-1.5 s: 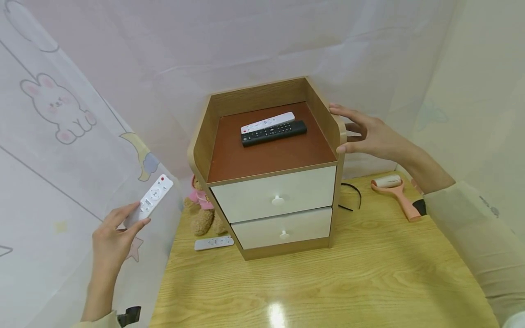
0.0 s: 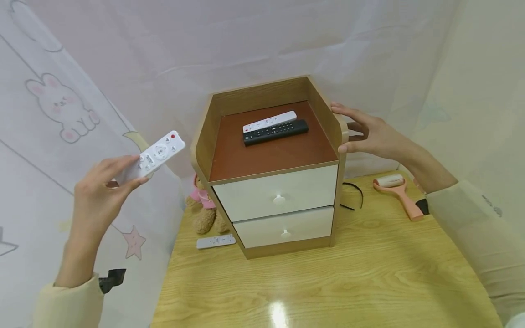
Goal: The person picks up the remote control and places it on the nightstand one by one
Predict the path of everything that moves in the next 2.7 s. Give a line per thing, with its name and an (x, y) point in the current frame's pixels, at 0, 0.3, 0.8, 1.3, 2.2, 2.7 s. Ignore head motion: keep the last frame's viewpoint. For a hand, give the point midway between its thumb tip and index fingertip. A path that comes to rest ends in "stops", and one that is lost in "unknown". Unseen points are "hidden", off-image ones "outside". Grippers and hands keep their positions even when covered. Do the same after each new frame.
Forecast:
white remote control: (153, 157) (160, 150) (173, 139) (189, 130) (224, 124) (244, 125)
left hand: (134, 173) (141, 164) (154, 150) (168, 142) (204, 133) (225, 132)

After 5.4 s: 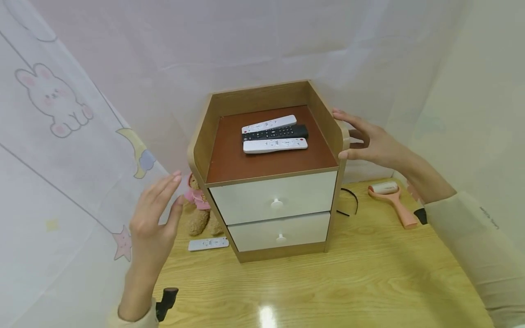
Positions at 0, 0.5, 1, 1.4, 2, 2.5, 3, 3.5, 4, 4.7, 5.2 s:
left hand: (176, 188) (183, 219) (192, 234) (194, 240) (197, 240) (199, 245) stops

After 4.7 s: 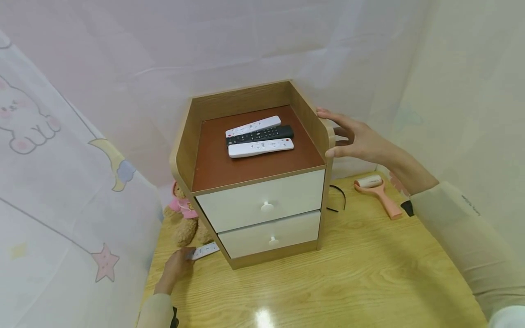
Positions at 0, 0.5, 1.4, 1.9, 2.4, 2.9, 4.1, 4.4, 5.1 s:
white remote control: (201, 251) (200, 253) (196, 255) (194, 255) (190, 251) (183, 244) (165, 228) (161, 221) (149, 210)
left hand: (187, 255) (185, 258) (181, 262) (178, 262) (173, 259) (167, 252) (150, 238) (145, 233) (133, 222)

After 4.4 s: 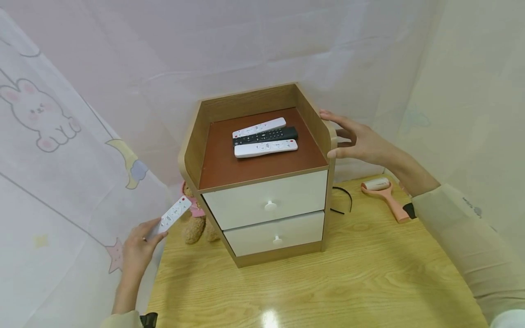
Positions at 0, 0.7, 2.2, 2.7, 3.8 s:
white remote control: (170, 218) (160, 207) (139, 173) (144, 157) (195, 136)
left hand: (155, 228) (145, 218) (122, 187) (126, 171) (174, 146)

